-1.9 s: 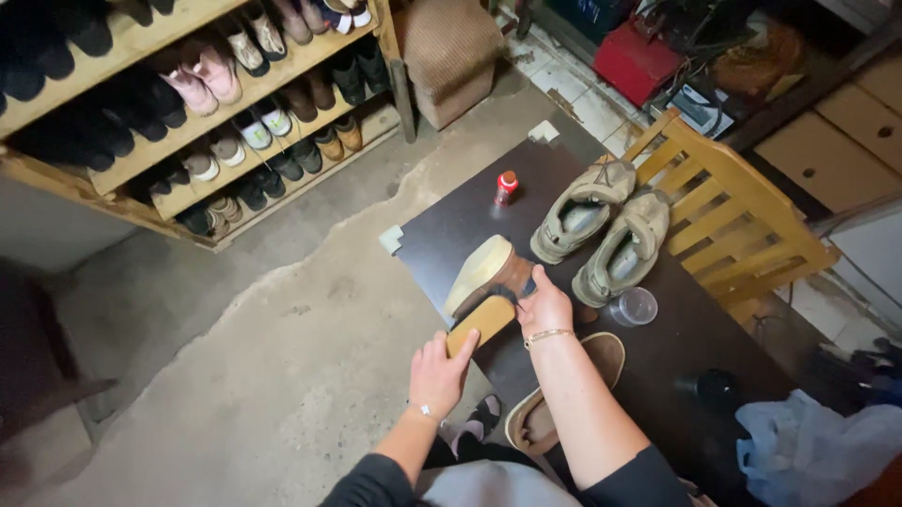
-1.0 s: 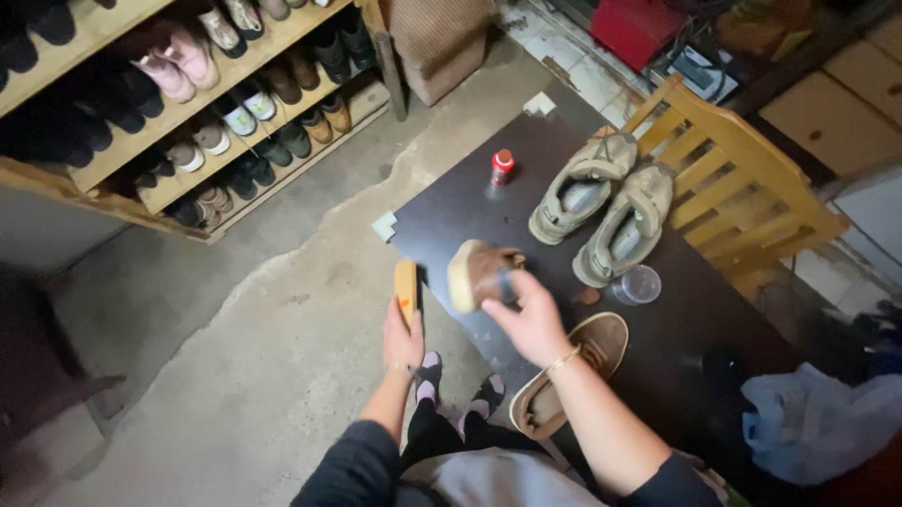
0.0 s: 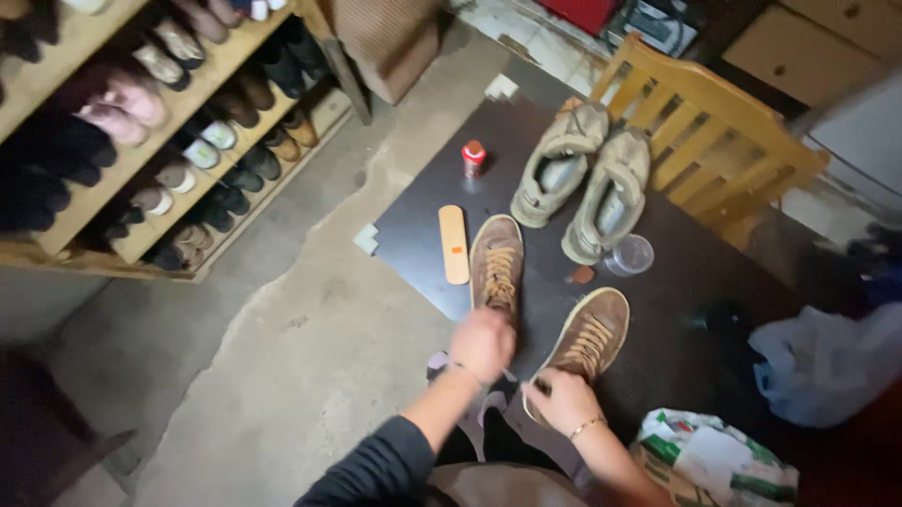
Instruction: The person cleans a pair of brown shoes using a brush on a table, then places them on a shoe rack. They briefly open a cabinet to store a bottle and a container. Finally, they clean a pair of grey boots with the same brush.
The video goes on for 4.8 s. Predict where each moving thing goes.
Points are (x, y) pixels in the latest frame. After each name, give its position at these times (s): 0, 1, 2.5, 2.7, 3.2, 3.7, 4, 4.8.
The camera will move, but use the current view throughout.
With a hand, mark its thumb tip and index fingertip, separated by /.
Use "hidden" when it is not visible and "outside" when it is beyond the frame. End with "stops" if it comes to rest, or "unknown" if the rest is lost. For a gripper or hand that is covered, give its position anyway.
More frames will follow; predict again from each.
brown lace-up sneaker: (496, 279) (467, 350) (119, 342) (102, 329) (115, 246) (151, 196) (155, 197) (202, 240)
brown lace-up sneaker: (582, 349) (544, 405) outside outside (4, 182) (80, 128) (102, 135) (180, 210)
left hand: (503, 332)/(497, 338) (474, 378)/(475, 375) (235, 362)/(221, 344) (205, 359)/(203, 341) (207, 306)/(205, 284) (244, 266)/(226, 247) (241, 261)/(231, 243) (267, 280)/(263, 270)
right hand: (524, 388)/(543, 394) (559, 395)/(564, 394) (252, 330)/(254, 316) (248, 319)/(238, 306) (233, 265)/(224, 255) (252, 225)/(244, 215) (264, 222)/(250, 215) (282, 247)/(275, 244)

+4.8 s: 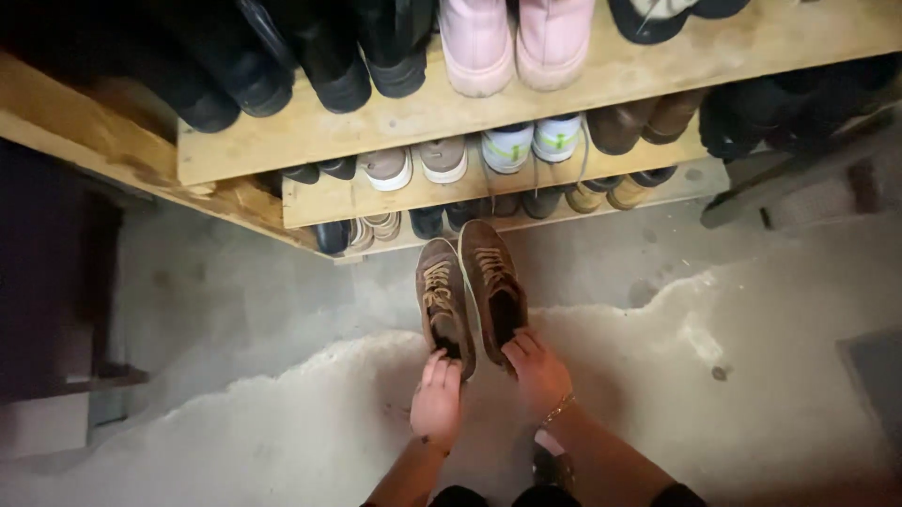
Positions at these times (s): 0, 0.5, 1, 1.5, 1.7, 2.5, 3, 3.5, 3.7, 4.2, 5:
brown lace-up sneaker: (444, 303) (430, 286) (344, 251) (329, 154) (329, 145) (317, 116) (300, 147) stops
brown lace-up sneaker: (493, 289) (483, 267) (410, 220) (389, 140) (381, 134) (361, 107) (345, 137) stops
left hand: (452, 388)/(458, 368) (440, 362)/(439, 343) (379, 350)/(369, 332) (350, 206)/(348, 182) (341, 183)/(343, 160) (316, 142)/(292, 96) (345, 178)/(330, 147) (443, 341)/(440, 308) (509, 484)/(514, 445) outside unknown
right hand: (512, 367)/(505, 352) (504, 339)/(505, 331) (455, 317)/(458, 309) (395, 192)/(392, 186) (383, 167)/(377, 158) (369, 130)/(363, 86) (407, 179)/(402, 139) (486, 292)/(484, 274) (519, 374)/(512, 365) outside unknown

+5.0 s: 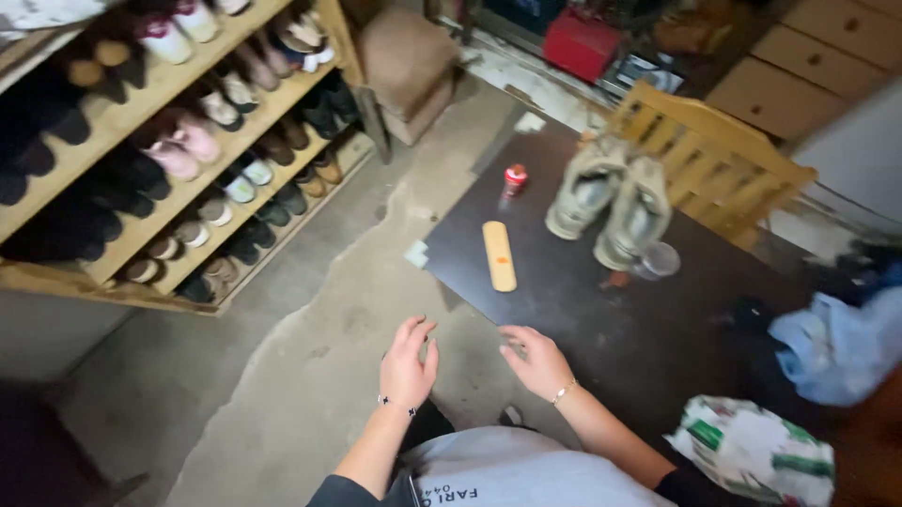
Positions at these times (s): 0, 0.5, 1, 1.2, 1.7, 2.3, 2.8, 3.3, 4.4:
shoe polish bottle with red label: (514, 180) (514, 180) (514, 180) (514, 180) (528, 195) (578, 219) (675, 291) (657, 364) (590, 324)
brown bottle cap: (617, 280) (617, 280) (617, 280) (620, 279) (610, 219) (639, 208) (732, 301) (699, 360) (580, 321)
left hand: (428, 339)/(431, 324) (501, 325)/(502, 311) (502, 241)/(489, 222) (512, 211)/(493, 181) (523, 211)/(520, 194) (563, 232)/(568, 213) (654, 296)/(664, 280) (658, 375)/(653, 351) (566, 364)/(551, 336)
right hand: (503, 346)/(499, 329) (600, 343)/(609, 327) (605, 305)/(621, 296) (606, 304)/(622, 299) (595, 253)/(612, 245) (616, 240)/(634, 220) (687, 325)/(707, 304) (722, 382)/(747, 362) (754, 403)/(773, 397)

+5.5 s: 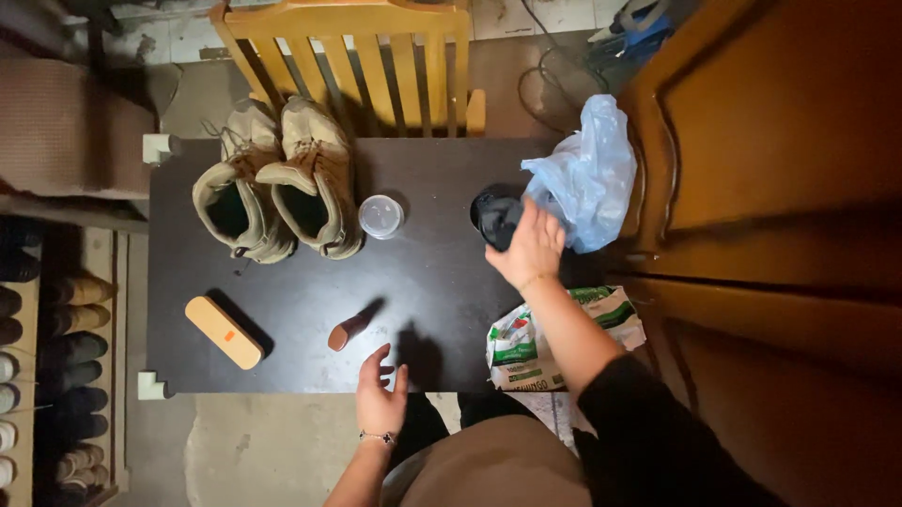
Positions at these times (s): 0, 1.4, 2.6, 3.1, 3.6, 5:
clear plastic lid: (381, 215) (378, 206) (487, 205) (492, 204) (492, 206) (495, 198)
left hand: (402, 368)/(389, 347) (391, 221)/(392, 196) (489, 234)/(492, 186) (496, 233)/(494, 186) (494, 236)/(494, 189) (370, 339)/(325, 326)
right hand: (487, 250)/(528, 203) (499, 251)/(517, 206) (528, 264)/(537, 243) (524, 263)/(532, 242) (523, 261)/(530, 241) (475, 232)/(530, 188)

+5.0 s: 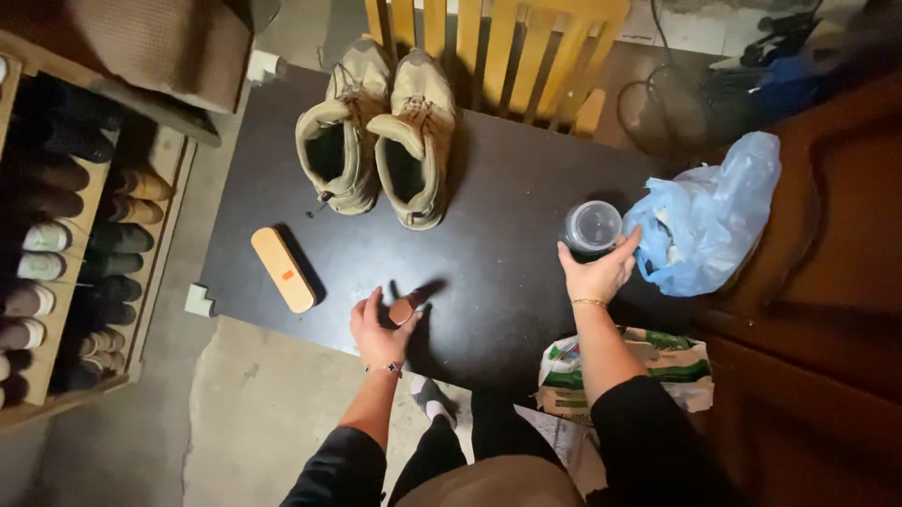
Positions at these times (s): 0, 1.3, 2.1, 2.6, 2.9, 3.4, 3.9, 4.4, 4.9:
shoe polish bottle with red label: (400, 315) outside outside outside hidden hidden hidden hidden hidden
brown bottle cap: (402, 310) outside outside hidden hidden hidden hidden hidden hidden
clear plastic lid: (596, 224) (192, 459) outside outside hidden hidden hidden hidden hidden
round black polish container: (588, 235) outside outside outside outside outside outside hidden hidden
left hand: (418, 318)/(380, 289) outside outside outside unknown
right hand: (560, 249)/(637, 226) outside/(182, 446) outside outside outside outside outside unknown

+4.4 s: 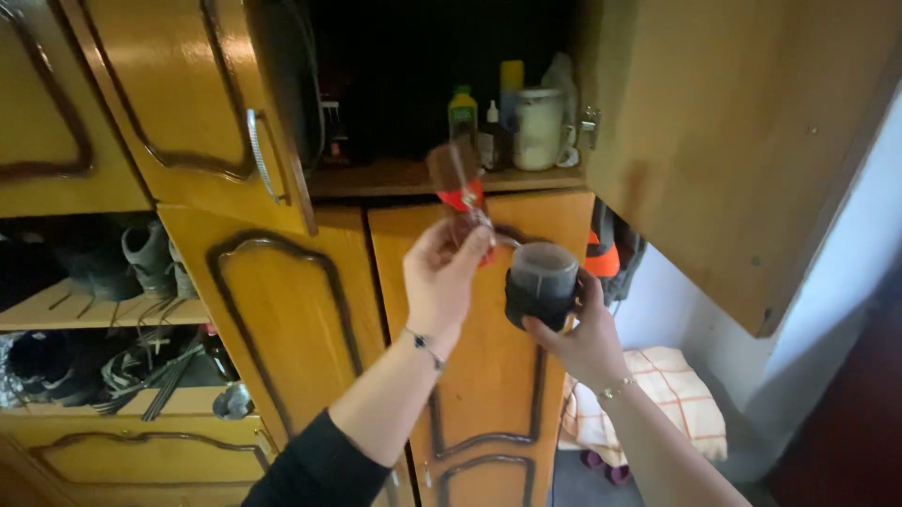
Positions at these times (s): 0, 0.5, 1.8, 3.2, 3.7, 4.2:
shoe polish bottle with red label: (467, 206) (414, 119) (403, 143) hidden hidden hidden
brown bottle cap: (454, 163) (410, 80) (400, 113) hidden hidden hidden
clear plastic lid: (544, 268) (490, 100) (436, 134) hidden hidden hidden
round black polish container: (540, 300) (489, 129) (437, 157) hidden hidden hidden
wooden cabinet door with metal handle: (726, 127) (726, 127) (639, 138) (487, 90) (347, 124) hidden
wooden cabinet door with metal handle: (190, 99) (190, 99) (186, 94) (209, 86) (224, 132) hidden
left hand: (495, 230)/(481, 223) (429, 136)/(408, 125) (228, 164)/(193, 136) (332, 132)/(323, 119) (203, 292)/(201, 276) outside
right hand: (525, 324)/(573, 269) (466, 149)/(523, 125) (686, 229)/(682, 219) (372, 137)/(379, 129) (313, 215)/(320, 228) outside

